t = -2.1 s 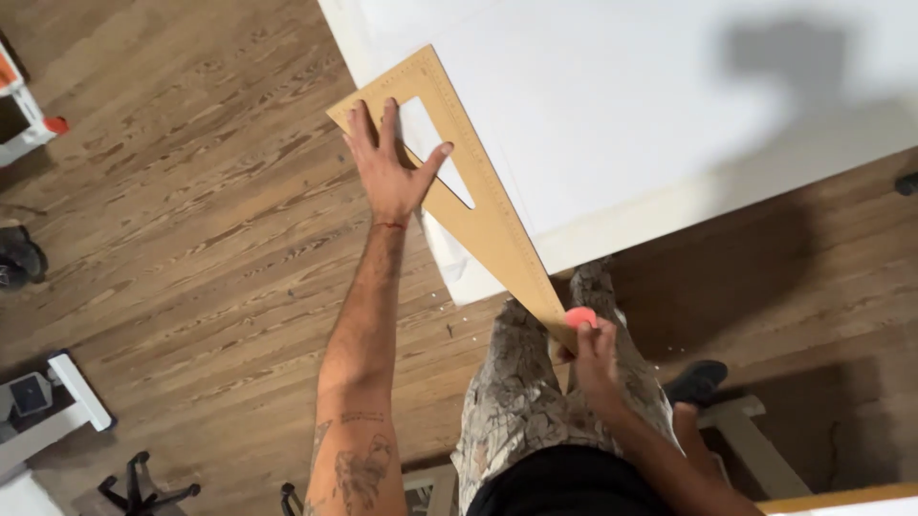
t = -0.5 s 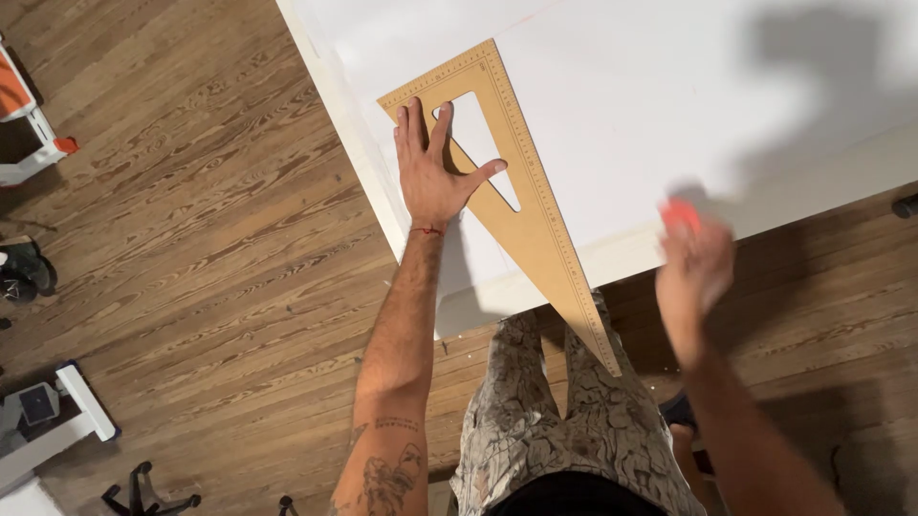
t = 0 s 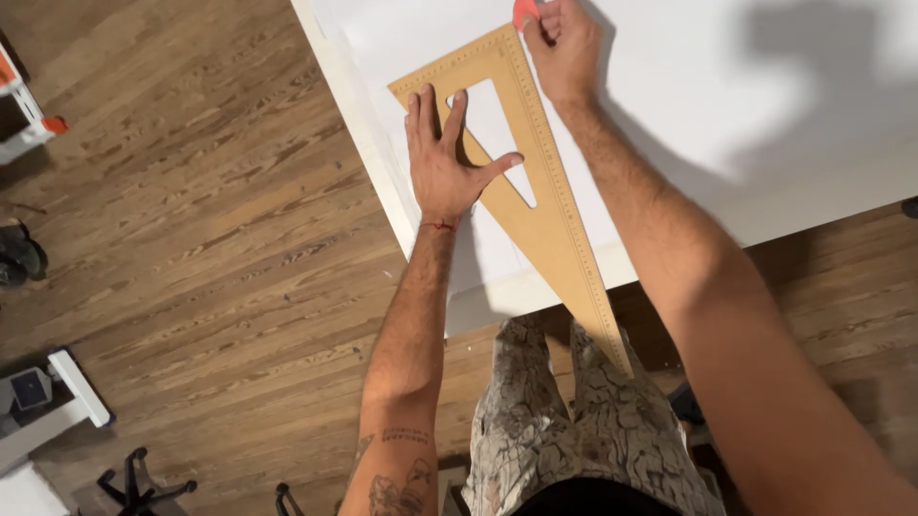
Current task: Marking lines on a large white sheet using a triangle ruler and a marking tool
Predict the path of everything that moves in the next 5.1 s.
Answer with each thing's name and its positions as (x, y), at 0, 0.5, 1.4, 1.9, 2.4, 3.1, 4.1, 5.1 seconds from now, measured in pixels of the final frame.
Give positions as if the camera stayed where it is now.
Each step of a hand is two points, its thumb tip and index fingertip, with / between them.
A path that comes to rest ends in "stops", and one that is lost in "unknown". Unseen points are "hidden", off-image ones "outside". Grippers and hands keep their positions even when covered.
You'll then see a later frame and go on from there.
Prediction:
wooden triangle ruler: (528, 208) (527, 209) (496, 251) (507, 325) (608, 201) (607, 187) (606, 182) (614, 177)
pink tailor's chalk: (525, 13) (530, 40) (619, 332) (666, 350) (701, 306) (699, 298) (697, 300) outside
left hand: (521, 160)/(461, 93) (520, 157)/(458, 92) (481, 206)/(420, 166) (461, 321)/(393, 326) (581, 164)/(506, 127) (638, 148)/(613, 51) (632, 123)/(605, 46) (631, 140)/(601, 56)
right hand: (532, 16)/(534, 16) (536, 40)/(556, 65) (616, 331)/(629, 334) (664, 355)/(675, 345) (708, 311)/(708, 308) (707, 304)/(705, 301) (704, 305)/(702, 300) outside

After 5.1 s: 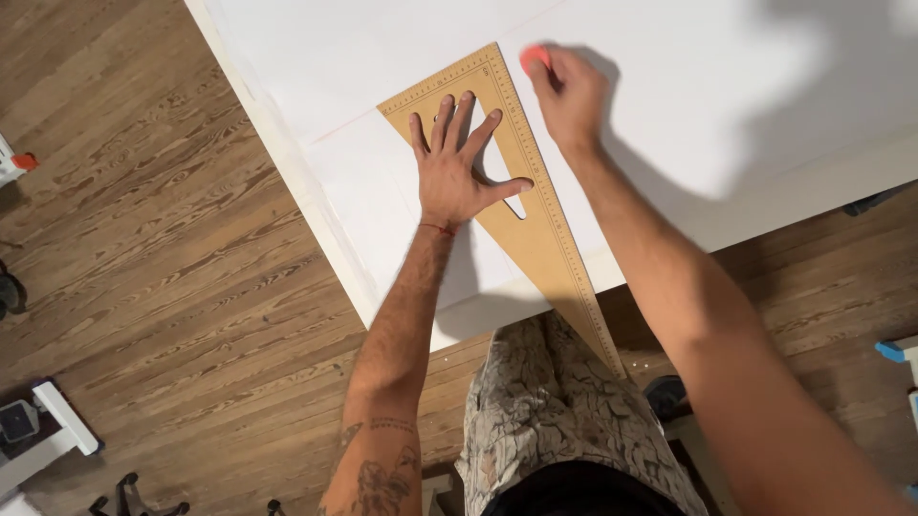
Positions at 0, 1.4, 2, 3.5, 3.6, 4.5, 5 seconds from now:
wooden triangle ruler: (521, 219) (524, 222) (570, 245) (599, 188) stops
pink tailor's chalk: (535, 59) (635, 331) (672, 327) (717, 276) (740, 244) outside (732, 278)
left hand: (534, 185)/(497, 112) (538, 185)/(503, 113) (566, 237)/(502, 206) (587, 168)/(535, 122) (587, 168)/(535, 122) (581, 170)/(533, 126) (590, 171)/(534, 124)
right hand: (536, 57)/(528, 59) (638, 325)/(630, 326) (669, 331)/(676, 325) (707, 277)/(710, 278) (726, 245)/(729, 245) outside/(610, 25) (734, 280)/(733, 273)

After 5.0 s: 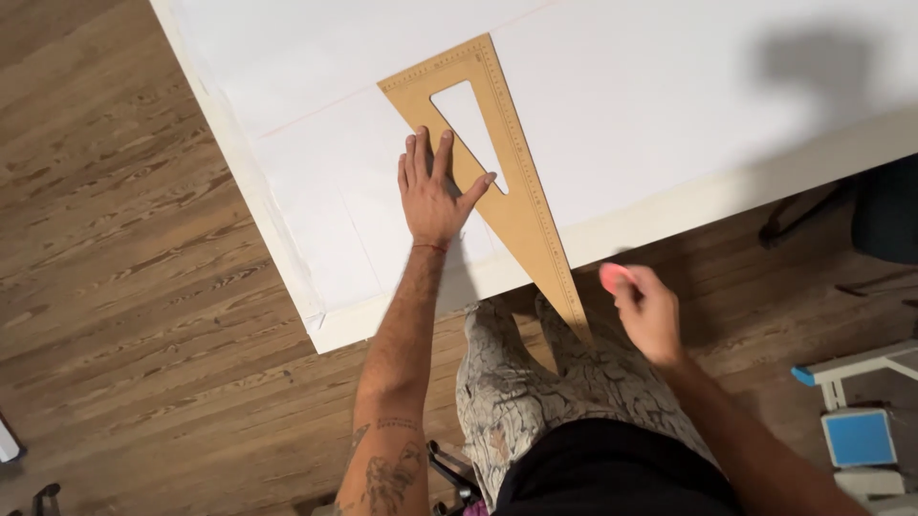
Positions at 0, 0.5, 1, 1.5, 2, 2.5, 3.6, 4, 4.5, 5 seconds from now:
wooden triangle ruler: (503, 195) (502, 236) (567, 173) (566, 173) (570, 170) (571, 172) (570, 172) (547, 211) (625, 149) (628, 145)
pink tailor's chalk: (615, 277) (591, 303) (622, 268) (617, 271) (637, 270) (588, 6) (675, 272) (635, 294) (688, 263) (688, 263)
left hand: (496, 176)/(449, 133) (493, 230)/(438, 201) (564, 155)/(518, 112) (560, 154)/(518, 110) (560, 153)/(519, 110) (555, 155)/(518, 110) (554, 156)/(513, 111) (541, 203)/(490, 167) (620, 134)/(578, 87) (619, 127)/(582, 81)
right hand: (616, 278)/(617, 273) (590, 299)/(589, 294) (629, 264)/(625, 263) (621, 266)/(618, 264) (636, 268)/(631, 266) (590, 7)/(601, 30) (681, 270)/(674, 266) (636, 296)/(635, 290) (694, 262)/(687, 260) (692, 262)/(684, 261)

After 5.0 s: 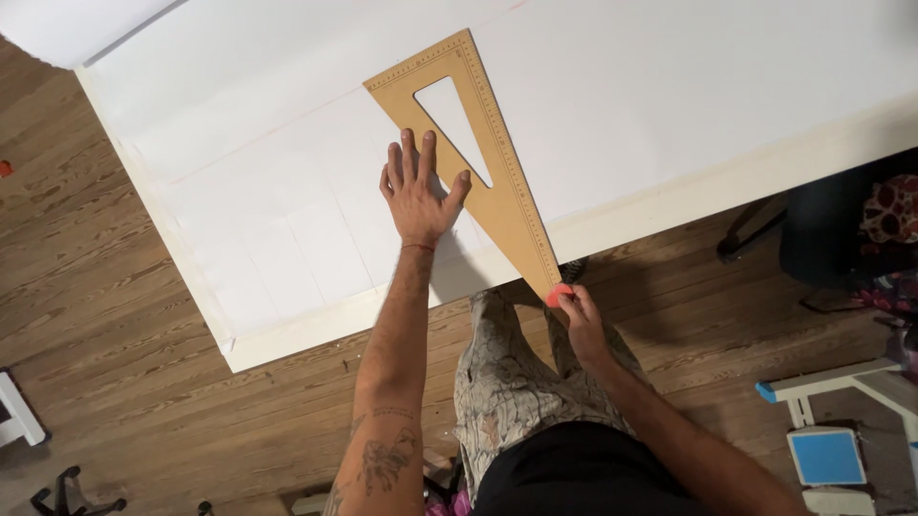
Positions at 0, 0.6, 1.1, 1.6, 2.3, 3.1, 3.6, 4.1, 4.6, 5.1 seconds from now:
wooden triangle ruler: (488, 188) (486, 191) (482, 188) (483, 189) (485, 188) (542, 181) (548, 165) stops
pink tailor's chalk: (559, 295) (523, 59) (483, 22) (518, 122) (564, 250) (613, 289) (615, 276) (620, 278) (631, 274) (582, 12)
left hand: (467, 174)/(430, 133) (467, 175)/(430, 136) (464, 176)/(427, 138) (465, 177)/(429, 138) (465, 175)/(426, 133) (515, 164)/(475, 125) (530, 149)/(489, 110) (539, 144)/(496, 102) stops
right hand: (561, 295)/(558, 293) (527, 59)/(539, 80) (486, 26)/(495, 41) unknown

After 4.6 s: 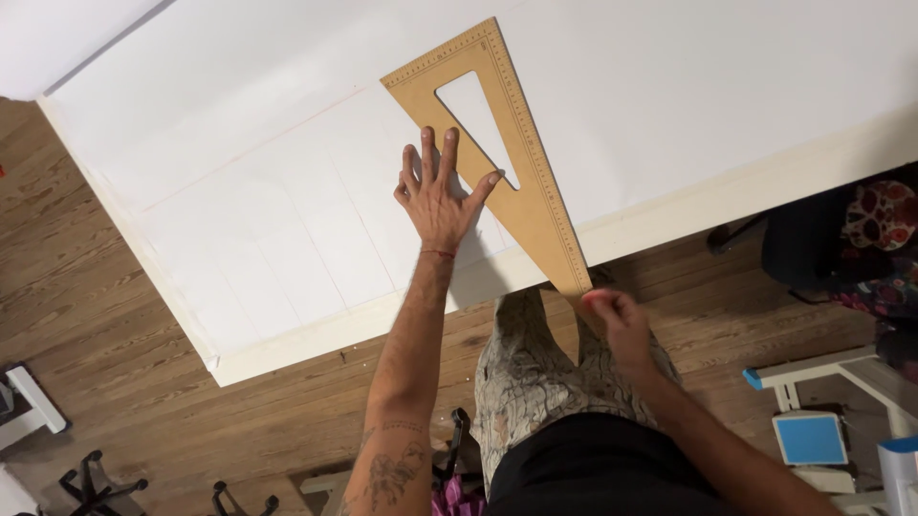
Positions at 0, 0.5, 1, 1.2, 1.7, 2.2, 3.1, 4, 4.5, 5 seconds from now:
wooden triangle ruler: (514, 189) (513, 192) (513, 194) (513, 195) (512, 198) (526, 204) (579, 169) (585, 168) stops
pink tailor's chalk: (595, 298) (538, 38) (522, 51) (515, 55) (627, 277) (602, 285) (636, 268) outside (594, 1) (698, 253)
left hand: (499, 177)/(453, 131) (499, 180)/(448, 135) (500, 179)/(448, 137) (498, 180)/(448, 138) (494, 185)/(447, 142) (511, 203)/(458, 163) (572, 150)/(522, 105) stops
right hand: (595, 297)/(597, 297) (542, 47)/(544, 53) (504, 18)/(522, 40) (517, 57)/(528, 75) (620, 281)/(624, 272) (604, 289)/(608, 282) (640, 269)/(638, 266) outside (598, 6)/(609, 22) (695, 256)/(690, 248)

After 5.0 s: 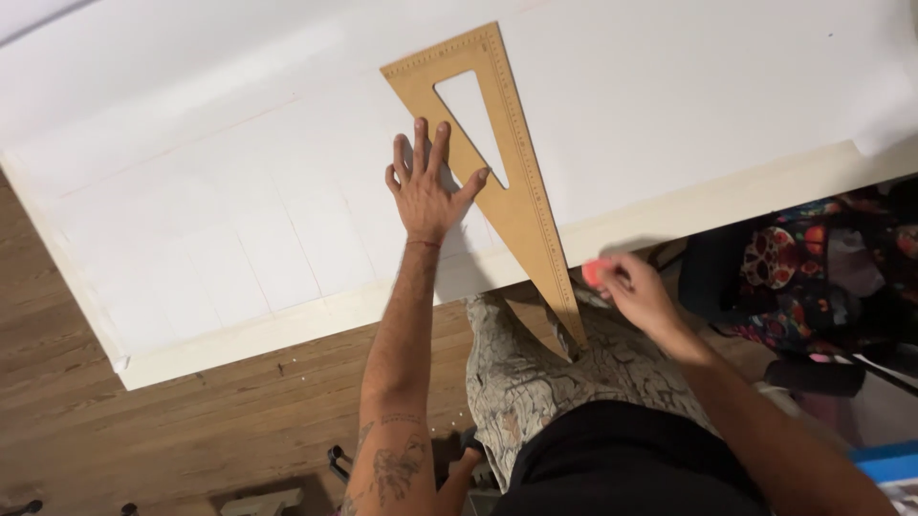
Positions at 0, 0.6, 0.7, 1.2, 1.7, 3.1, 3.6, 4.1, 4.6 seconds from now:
wooden triangle ruler: (503, 189) (530, 203) (556, 178) (565, 165) (558, 169) (568, 161) stops
pink tailor's chalk: (597, 272) (590, 288) (605, 269) (611, 261) (598, 271) hidden hidden (585, 40) (656, 251)
left hand: (486, 172)/(442, 124) (509, 191)/(461, 150) (538, 165)/(493, 119) (554, 148)/(510, 98) stops
right hand: (593, 274)/(591, 267) (588, 287)/(588, 276) (605, 270)/(606, 262) (614, 260)/(614, 253) (600, 270)/(600, 265) unknown

